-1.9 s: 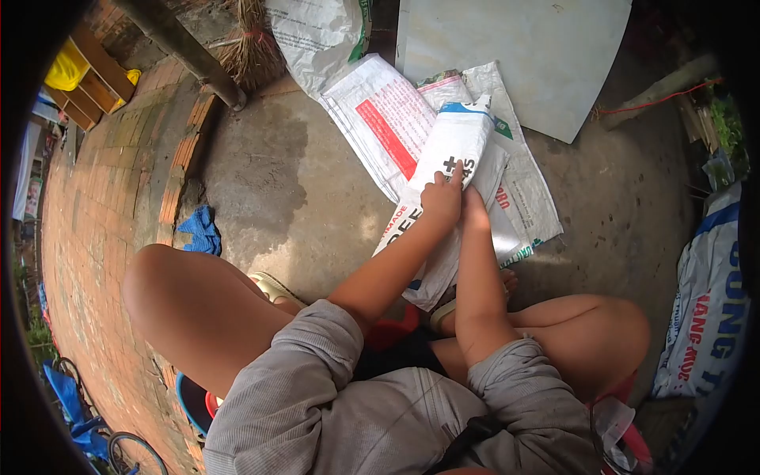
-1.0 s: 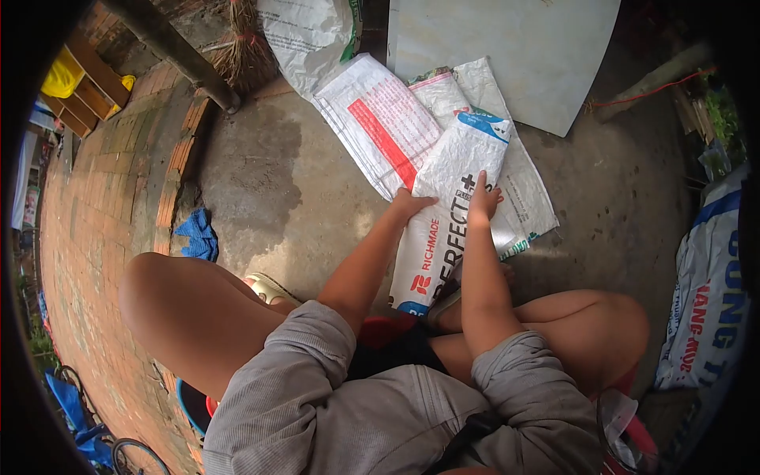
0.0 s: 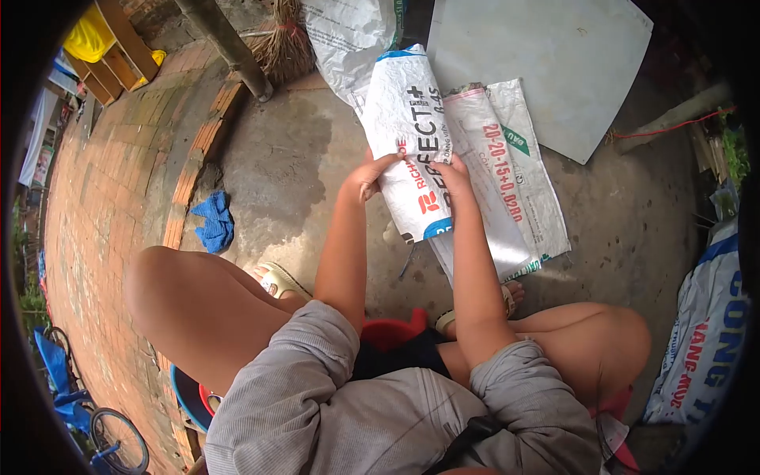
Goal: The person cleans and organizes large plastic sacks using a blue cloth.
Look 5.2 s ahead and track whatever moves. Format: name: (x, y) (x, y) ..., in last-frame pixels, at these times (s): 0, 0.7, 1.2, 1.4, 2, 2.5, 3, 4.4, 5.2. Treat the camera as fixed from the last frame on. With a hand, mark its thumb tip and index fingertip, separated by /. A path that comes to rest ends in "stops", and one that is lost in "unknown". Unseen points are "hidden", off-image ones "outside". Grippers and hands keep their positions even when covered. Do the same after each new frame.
folded white and blue PERFECT sack: (407, 137) (398, 138) (352, 123) (307, 113) (307, 147) (287, 76) stops
white sack with red 552SF print: (481, 208) (481, 208) (438, 174) (421, 167) (420, 161) (439, 132) (492, 162) (450, 168) (391, 179)
left hand: (402, 157)/(392, 145) (391, 170)/(386, 156) (331, 144)/(322, 119) (297, 146)/(287, 127) (345, 183)/(328, 168) (418, 151)/(380, 139) (340, 1)/(307, 9) (341, 134)/(338, 102) (353, 209)/(330, 184)
right hand: (428, 164)/(428, 154) (401, 190)/(416, 166) (472, 163)/(491, 160) (462, 195)/(485, 180) (418, 209)/(422, 190) (481, 10)/(458, 21) (558, 113)/(558, 114) (445, 228)/(448, 187) (421, 232)/(431, 196)

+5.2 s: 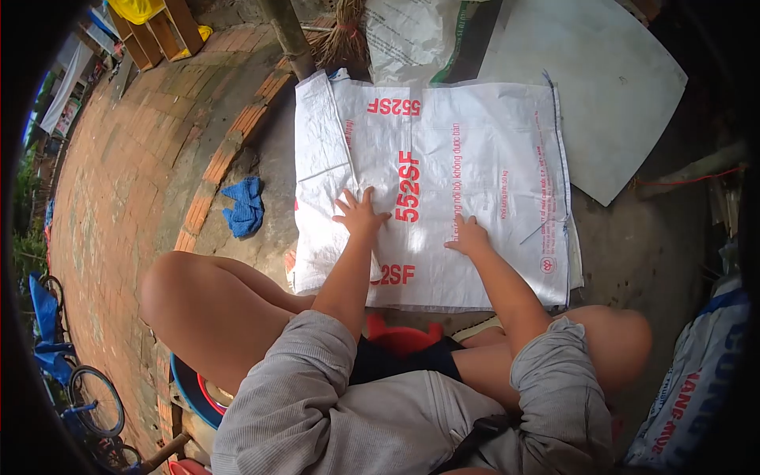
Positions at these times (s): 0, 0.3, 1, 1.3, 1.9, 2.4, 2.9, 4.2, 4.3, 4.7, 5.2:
white sack with red 552SF print: (427, 194) (424, 192) (407, 194) (411, 197) (421, 197) stops
blue cloth: (243, 207) (243, 207) (243, 207) (243, 207) (243, 207) (235, 198) (378, 123) (453, 170) (451, 164) (353, 116) (417, 174)
left hand: (387, 216)/(368, 189) (336, 186)/(333, 180) (394, 212)/(384, 183) (420, 226)/(421, 200) (351, 180)/(353, 175) (258, 211)/(249, 204) (380, 150)/(379, 140) (465, 197)/(477, 180) (460, 191)/(471, 175) (361, 129)/(361, 115) (427, 197)/(437, 178)
right hand: (447, 248)/(461, 215) (451, 244)/(463, 211) (474, 240)/(486, 199) (484, 244)/(504, 209) (375, 192)/(385, 172) (367, 208)/(379, 185) (379, 203)/(386, 184) (453, 206)/(469, 187) (454, 213)/(469, 194) (454, 203)/(469, 184) (452, 207)/(468, 186)

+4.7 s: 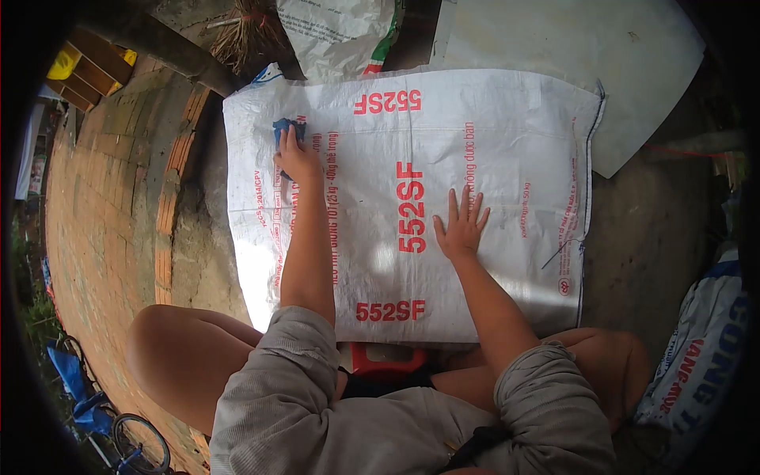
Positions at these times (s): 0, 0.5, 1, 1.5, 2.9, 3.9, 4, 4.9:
blue cloth: (287, 137) (385, 195) (264, 194) (389, 216) (461, 208) (490, 194) (436, 219) (486, 219)
left hand: (305, 143)/(301, 125) (404, 215)/(412, 191) (292, 196)/(281, 172) (391, 240)/(404, 218) (448, 234)/(470, 217) (435, 191)/(419, 163) (419, 224)/(403, 191) unknown
right hand: (438, 217)/(454, 190) (436, 220)/(454, 191) (435, 233)/(454, 196) (447, 250)/(464, 220) unknown

